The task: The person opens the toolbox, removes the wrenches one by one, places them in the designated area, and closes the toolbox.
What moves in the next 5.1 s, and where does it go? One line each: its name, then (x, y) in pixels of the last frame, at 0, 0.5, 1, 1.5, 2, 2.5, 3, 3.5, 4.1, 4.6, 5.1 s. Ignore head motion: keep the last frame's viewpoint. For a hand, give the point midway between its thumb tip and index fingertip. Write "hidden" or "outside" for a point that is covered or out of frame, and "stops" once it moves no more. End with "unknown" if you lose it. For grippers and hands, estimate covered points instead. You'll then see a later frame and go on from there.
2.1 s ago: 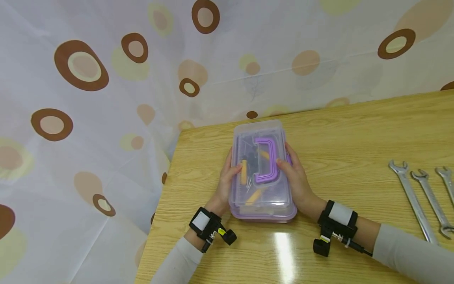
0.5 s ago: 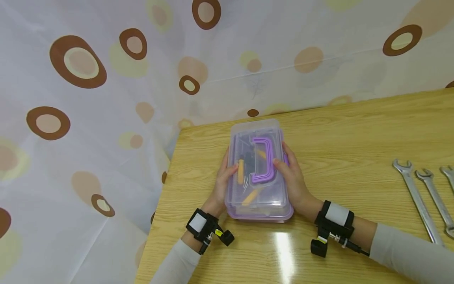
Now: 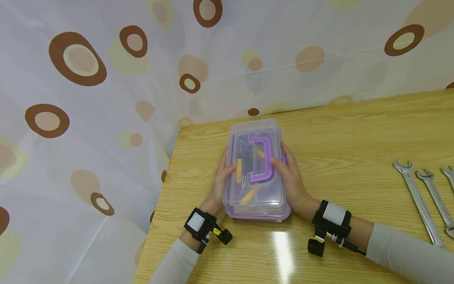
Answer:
clear plastic toolbox with purple handle: (256, 168) (253, 168) (250, 168) (247, 168) (244, 168) (240, 169) (238, 170) (235, 171) (232, 171) (228, 172) (226, 173)
left hand: (238, 151) (234, 152) (233, 152) (229, 152) (226, 153) unknown

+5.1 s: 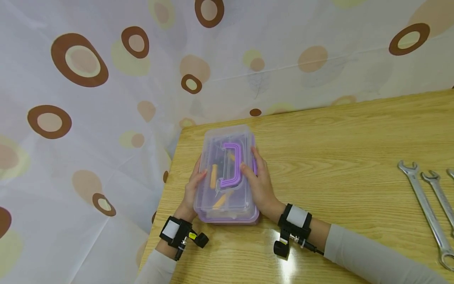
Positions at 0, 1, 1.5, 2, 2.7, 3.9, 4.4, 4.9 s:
clear plastic toolbox with purple handle: (228, 174) (224, 173) (221, 174) (219, 174) (216, 174) (212, 174) (210, 174) (207, 175)
left hand: (212, 159) (209, 159) (207, 160) (205, 160) (202, 160) (198, 160) (197, 161) (193, 161)

